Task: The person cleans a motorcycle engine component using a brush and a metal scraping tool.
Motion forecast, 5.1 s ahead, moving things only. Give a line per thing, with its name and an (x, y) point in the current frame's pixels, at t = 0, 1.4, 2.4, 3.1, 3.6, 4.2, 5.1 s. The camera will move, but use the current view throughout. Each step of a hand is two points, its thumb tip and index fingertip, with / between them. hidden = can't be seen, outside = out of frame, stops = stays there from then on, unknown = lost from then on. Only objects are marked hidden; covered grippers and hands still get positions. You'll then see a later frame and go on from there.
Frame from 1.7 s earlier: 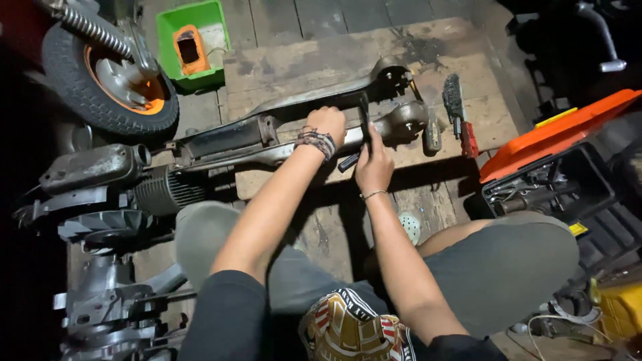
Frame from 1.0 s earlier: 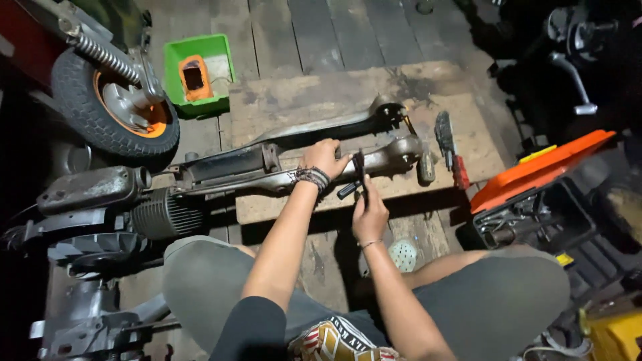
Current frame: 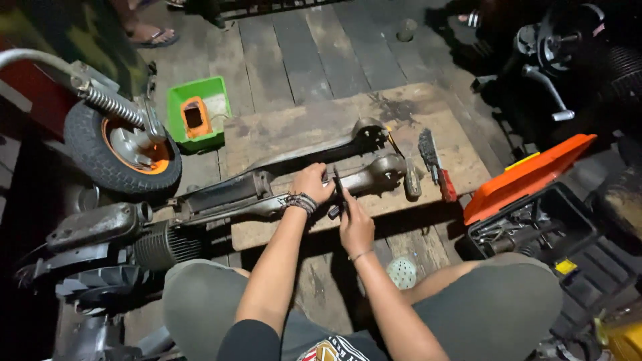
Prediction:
right hand: (346, 210)/(343, 189) (350, 205)/(352, 185) (342, 197)/(341, 185) (342, 197)/(340, 185) (346, 203)/(344, 191) (342, 196)/(340, 185) (346, 201)/(344, 189)

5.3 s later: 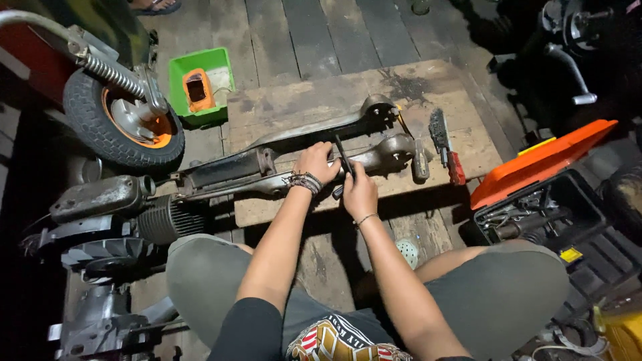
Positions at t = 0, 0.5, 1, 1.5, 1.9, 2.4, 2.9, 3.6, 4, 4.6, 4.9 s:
thin dark scraping tool: (343, 156) (342, 157) (347, 166) (344, 157) (344, 157) (344, 156) (349, 166) (347, 165) (345, 162) (365, 163) (377, 160)
right hand: (348, 176)/(347, 164) (348, 177)/(347, 165) (351, 185)/(350, 172) (350, 178)/(348, 165) (349, 176)/(347, 163) (349, 176)/(348, 162) (352, 185)/(351, 171) (350, 181)/(348, 168) (349, 180)/(347, 167) (371, 177)/(379, 165) (382, 177)/(385, 167)

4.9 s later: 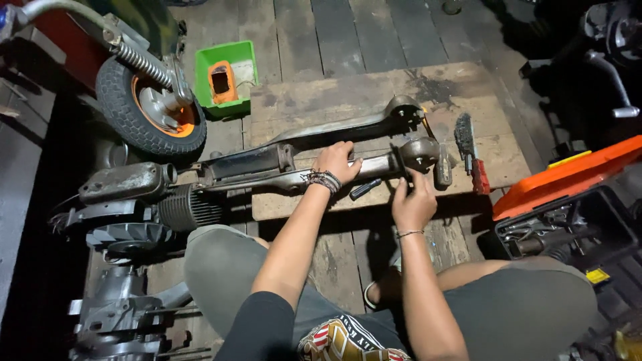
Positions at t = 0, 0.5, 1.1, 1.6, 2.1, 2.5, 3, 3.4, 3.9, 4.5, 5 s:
thin dark scraping tool: (399, 163) (398, 163) (373, 169) (374, 168) (377, 177) (378, 178) (393, 167) (389, 166) (372, 161) (362, 159) (364, 153)
right hand: (403, 180)/(407, 170) (401, 182)/(406, 171) (376, 183)/(378, 174) (381, 185)/(382, 175) (386, 193)/(386, 182) (386, 193)/(388, 181) (400, 184)/(402, 173) (395, 177)/(396, 171) (375, 178)/(379, 172) (365, 176)/(369, 170) (369, 172)/(372, 163)

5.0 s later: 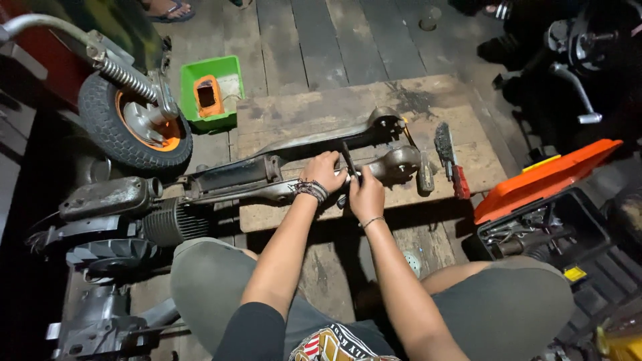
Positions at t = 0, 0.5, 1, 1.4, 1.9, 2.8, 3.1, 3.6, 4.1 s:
thin dark scraping tool: (349, 161) (347, 160) (346, 158) (348, 162) (366, 174) (361, 173) (357, 161) (357, 170) (358, 172)
right hand: (355, 180)/(357, 171) (351, 176)/(354, 169) (352, 175)/(354, 171) (354, 178)/(356, 169) (368, 189)/(371, 179) (365, 187)/(368, 179) (364, 177)/(364, 167) (363, 185)/(364, 175) (363, 188)/(367, 179)

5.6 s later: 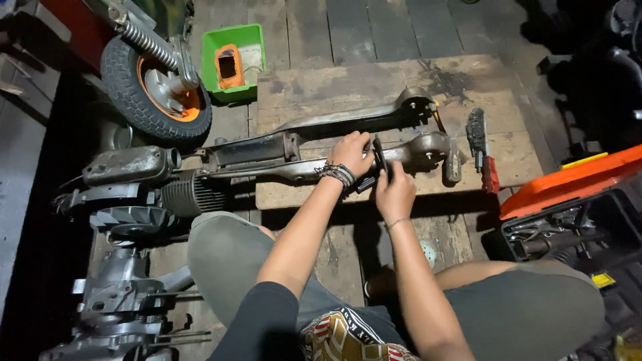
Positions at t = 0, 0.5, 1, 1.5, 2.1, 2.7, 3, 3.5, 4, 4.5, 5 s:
thin dark scraping tool: (380, 156) (396, 161) (383, 142) (382, 143) (384, 146) (387, 158) (383, 144) (383, 145) (384, 146) stops
right hand: (383, 174)/(387, 165) (399, 179)/(401, 171) (386, 160)/(389, 155) (386, 162)/(390, 154) (387, 167)/(391, 158) (391, 175)/(395, 164) (388, 165)/(393, 153) (387, 164)/(391, 157) stops

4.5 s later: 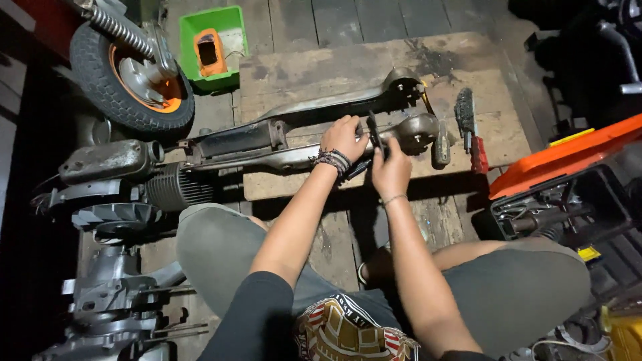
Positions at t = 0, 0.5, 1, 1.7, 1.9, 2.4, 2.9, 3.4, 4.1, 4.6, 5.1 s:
thin dark scraping tool: (375, 134) (375, 135) (372, 128) (369, 125) (370, 128) (387, 133) (387, 138) (390, 138) (384, 123) (384, 123) (388, 131)
left hand: (366, 137)/(357, 136) (366, 137)/(357, 135) (366, 138)/(357, 136) (365, 138)/(357, 137) (365, 138)/(358, 138) (380, 134)/(375, 131) stops
right hand: (377, 150)/(381, 142) (378, 151)/(383, 144) (375, 149)/(378, 141) (374, 144)/(378, 134) (374, 149)/(378, 143) (391, 151)/(394, 143) (391, 154)/(395, 148) (392, 159)/(396, 153) (388, 144)/(391, 136) (388, 143)/(391, 135) (391, 149)/(392, 140)

